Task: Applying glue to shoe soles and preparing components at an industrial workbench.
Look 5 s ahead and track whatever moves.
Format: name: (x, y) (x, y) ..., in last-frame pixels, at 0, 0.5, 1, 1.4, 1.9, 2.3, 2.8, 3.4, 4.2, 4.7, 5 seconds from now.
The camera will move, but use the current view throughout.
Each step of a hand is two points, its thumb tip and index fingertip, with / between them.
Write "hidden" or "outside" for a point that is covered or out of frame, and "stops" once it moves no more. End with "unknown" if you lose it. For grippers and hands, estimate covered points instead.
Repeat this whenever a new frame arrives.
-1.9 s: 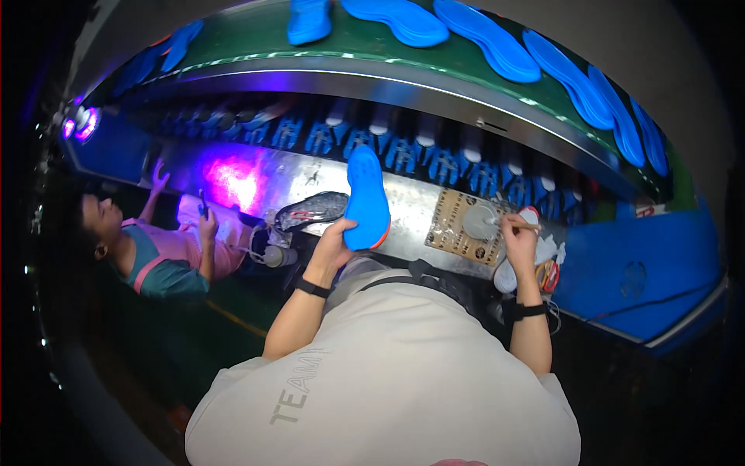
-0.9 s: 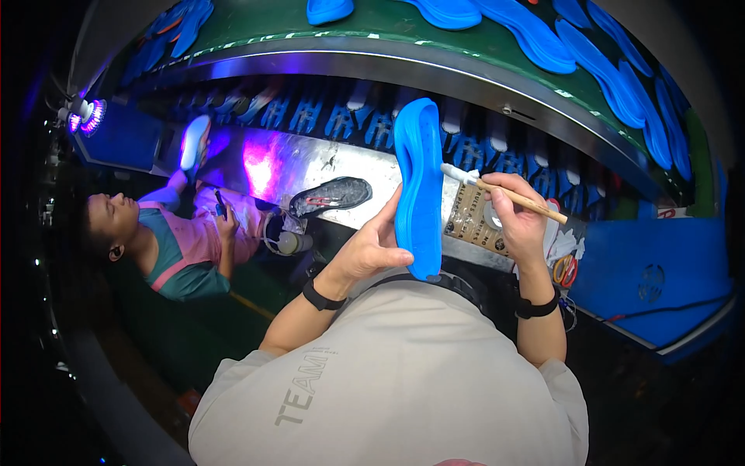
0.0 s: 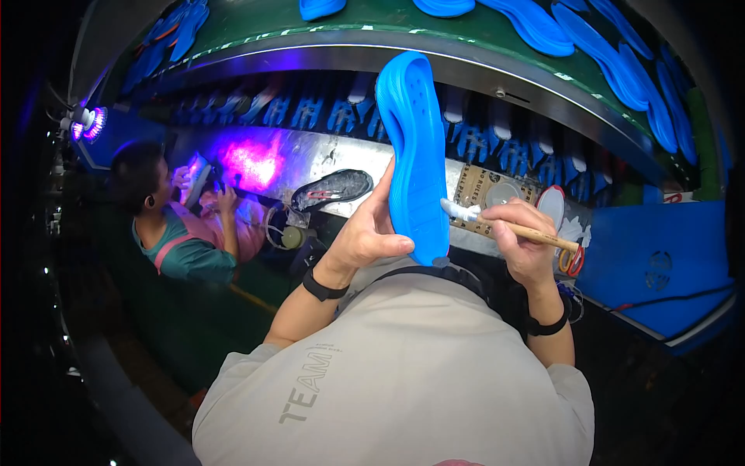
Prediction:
blue shoe sole with orange trim: (414, 160) (405, 151) (357, 156) (336, 152) (320, 119) (309, 134) hidden hidden hidden hidden hidden
blue shoe sole with orange trim: (190, 29) (190, 29) (190, 29) (190, 29) (190, 29) (190, 29) (190, 29) (187, 56) (182, 47) (322, 219) (349, 205)
wooden-handled glue brush: (512, 227) (512, 235) (531, 223) (518, 212) (514, 197) (512, 199) (514, 204) (523, 204) (531, 225) (516, 208) (530, 211)
small glue-soaked white cloth wrap: (460, 211) (457, 218) (481, 208) (472, 201) (470, 185) (469, 174) (481, 182) (490, 182) (498, 200) (494, 201) (482, 191)
left hand: (413, 247)/(416, 158) (412, 251)/(406, 153) (293, 192)/(382, 160) (278, 187)/(361, 162) (262, 159)/(340, 133) (254, 172)/(337, 143) (213, 7)/outside (187, 54)/(179, 69) (166, 77)/(170, 76) (282, 153)/(299, 147) (327, 229)/(372, 199)
right hand: (496, 223)/(488, 217) (497, 232)/(488, 224) (536, 227)/(520, 216) (522, 209)/(510, 201) (516, 193)/(506, 186) (501, 191)/(493, 178) (514, 203)/(508, 190) (523, 200)/(517, 192) (530, 221)/(525, 213) (509, 206)/(510, 203) (521, 205)/(519, 201)

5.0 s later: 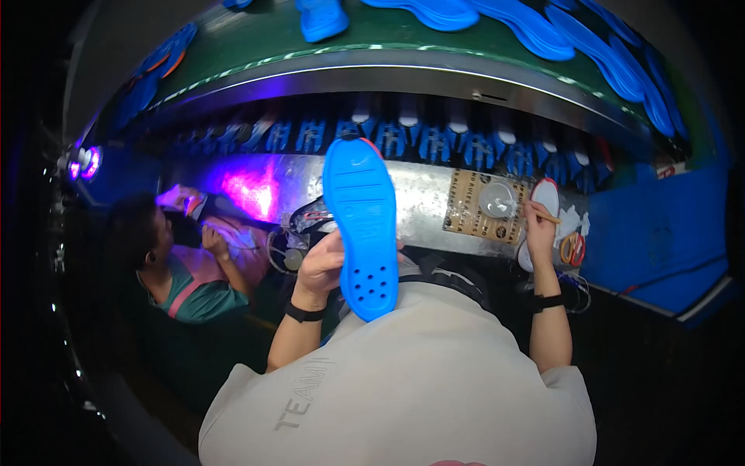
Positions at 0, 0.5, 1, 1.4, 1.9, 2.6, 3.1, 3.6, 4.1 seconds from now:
blue shoe sole with orange trim: (363, 227) (401, 225) (397, 229) (388, 228) (377, 216) (313, 195) (247, 42) stops
wooden-handled glue brush: (537, 211) (501, 195) (495, 212) (483, 225) (470, 264) (495, 251) (511, 244) (532, 237) (481, 242)
small glue-soaked white cloth wrap: (489, 198) (450, 176) (442, 195) (428, 207) (414, 250) (447, 250) (467, 231) (506, 196) (492, 201)
left hand: (345, 253)/(384, 219) (379, 255)/(405, 212) (371, 261)/(402, 220) (361, 264)/(391, 216) (353, 254)/(381, 205) (288, 217)/(318, 197) (203, 67)/(215, 59) (294, 48)/(294, 40) (487, 227)/(498, 233)
right hand: (527, 206)/(525, 202) (497, 194)/(490, 180) (484, 211)/(478, 198) (473, 223)/(466, 209) (455, 262)/(445, 253) (505, 257)/(487, 241) (516, 245)/(505, 233) (542, 240)/(531, 217) (480, 257)/(498, 219)

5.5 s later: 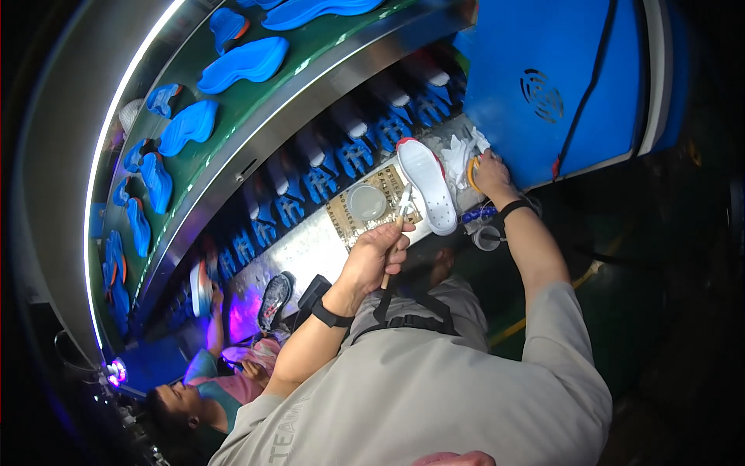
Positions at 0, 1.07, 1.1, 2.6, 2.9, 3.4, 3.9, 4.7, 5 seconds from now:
wooden-handled glue brush: (396, 236) (362, 239) (358, 241) (327, 304) (316, 308) (316, 299) (307, 297) (293, 294) (283, 300)
scissors with red and yellow handles: (475, 170) (457, 253) (436, 262) (370, 257) (340, 251) (335, 261) stops
small glue-soaked white cloth wrap: (406, 199) (364, 195) (361, 196) (327, 264) (290, 253) (290, 253) (290, 253) hidden hidden
left hand: (395, 223)/(410, 228) (357, 227)/(373, 219) (352, 231)/(369, 223) (322, 301)/(333, 296) (311, 307)/(322, 299) (321, 307)/(322, 295) (312, 303)/(316, 290) (282, 308)/(289, 297) (273, 318)/(281, 309)
right hand: (479, 172)/(489, 155) (449, 230)/(447, 225) (431, 251)/(427, 249) (359, 265)/(367, 260) (350, 261)/(347, 247) (308, 272)/(311, 273) (297, 273)/(299, 276) (282, 260)/(287, 258) (271, 260)/(274, 261)

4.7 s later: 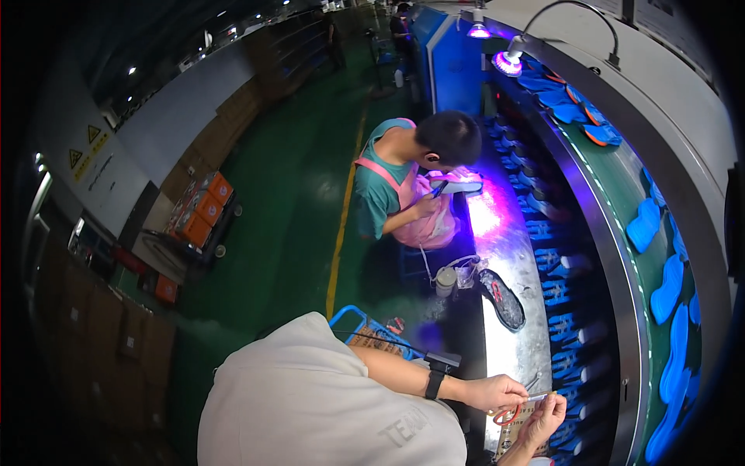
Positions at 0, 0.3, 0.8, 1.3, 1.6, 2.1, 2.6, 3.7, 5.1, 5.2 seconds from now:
wooden-handled glue brush: (521, 400) (524, 393) (517, 387) (527, 385) (531, 358) (333, 151) (315, 159) (483, 346) (510, 369) (514, 373)
left hand: (522, 400)/(526, 407) (521, 393)/(523, 402) (517, 387)/(520, 395) (524, 382)/(524, 393) (524, 348)/(531, 362) (326, 143)/(340, 137) (305, 149)/(318, 144) (481, 356)/(494, 345) (509, 373)/(504, 371) (514, 372)/(510, 369)
right hand: (550, 397)/(548, 401) (557, 392)/(554, 393) (552, 384)/(552, 383) (558, 385)/(557, 385) (563, 359)/(566, 349) (529, 377)/(526, 361) (522, 369)/(520, 357) (518, 342)/(512, 333) (561, 373)/(553, 377) (565, 381)/(558, 384)

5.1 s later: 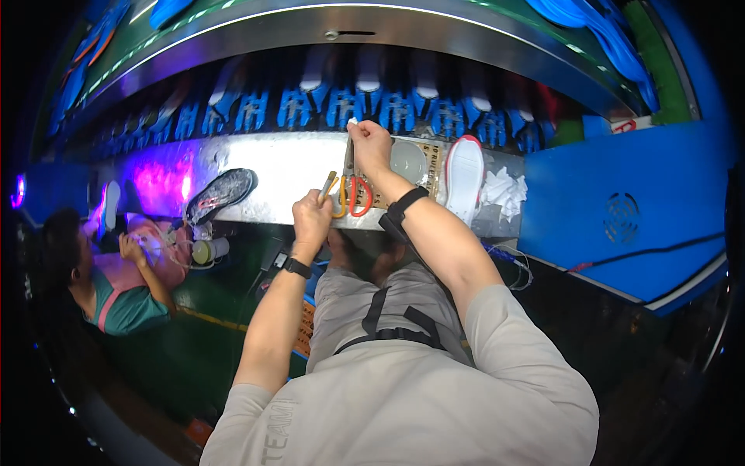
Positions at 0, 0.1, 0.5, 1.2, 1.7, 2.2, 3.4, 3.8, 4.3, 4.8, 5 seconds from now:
wooden-handled glue brush: (322, 196) (326, 193) (321, 198) (275, 202) (347, 189) (326, 192) (336, 222) (366, 230) (395, 236) (214, 293) (178, 339)
small glue-soaked white cloth wrap: (353, 122) (367, 119) (353, 106) hidden hidden hidden hidden hidden hidden hidden hidden
clean white cloth piece: hidden hidden hidden hidden (500, 193) (514, 194) (525, 203) (522, 210) (441, 240) (242, 288) (196, 331)
left hand: (328, 197)/(323, 204) (325, 194)/(319, 199) (322, 203)/(317, 202) (286, 204)/(284, 210) (356, 194)/(339, 195) (334, 197)/(322, 199) (348, 224)/(344, 222) (386, 226)/(389, 228) (429, 229)/(432, 231) (242, 301)/(249, 289) (191, 342)/(196, 332)
right hand: (348, 125)/(352, 135) (361, 121)/(363, 131) (359, 100)/(360, 110) (518, 170)/(521, 168) (501, 196)/(504, 197) (516, 196)/(517, 206) (529, 208)/(527, 212) (521, 218)/(527, 222) (453, 265)/(465, 264) (249, 295)/(244, 275) (203, 333)/(207, 322)

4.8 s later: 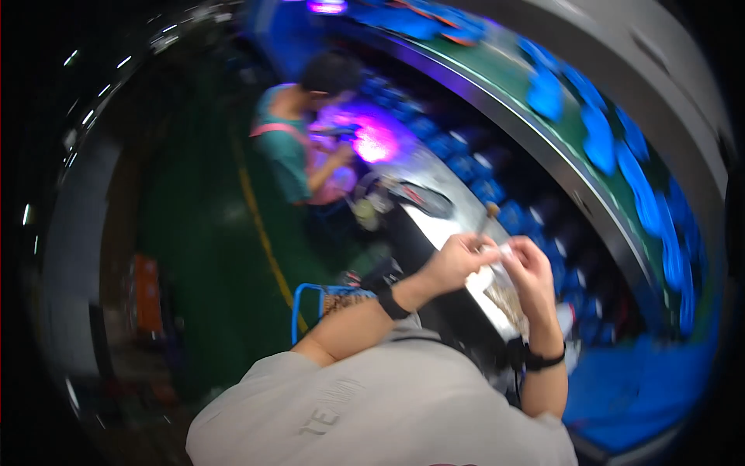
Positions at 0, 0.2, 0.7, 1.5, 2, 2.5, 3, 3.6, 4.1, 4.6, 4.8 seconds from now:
wooden-handled glue brush: (480, 236) (430, 222) (411, 223) (471, 240) (479, 238) (484, 238) (489, 235) (500, 236) (507, 236) (497, 229) (496, 233)
clean white cloth piece: (501, 252) (459, 235) (471, 250) (494, 248) (517, 238) (524, 249) (509, 233) (520, 234) (526, 232) (515, 222) (515, 225)
left hand: (497, 255)/(498, 256) (452, 234)/(452, 235) (411, 224)/(419, 220) (469, 244)/(478, 237) (477, 240)/(487, 237) (486, 240)/(492, 239) (505, 239)/(505, 241) (506, 238)/(509, 244) (511, 236)/(514, 243) (503, 231)/(503, 240) (503, 234)/(505, 244)
right hand: (503, 257)/(506, 249) (465, 240)/(469, 240) (477, 223)/(477, 230) (510, 244)/(510, 242) (529, 226)/(527, 227) (511, 250)/(511, 246) (514, 228)/(515, 227) (525, 220)/(524, 226) (532, 213)/(530, 220) (529, 222)/(532, 214) (509, 231)/(511, 228)

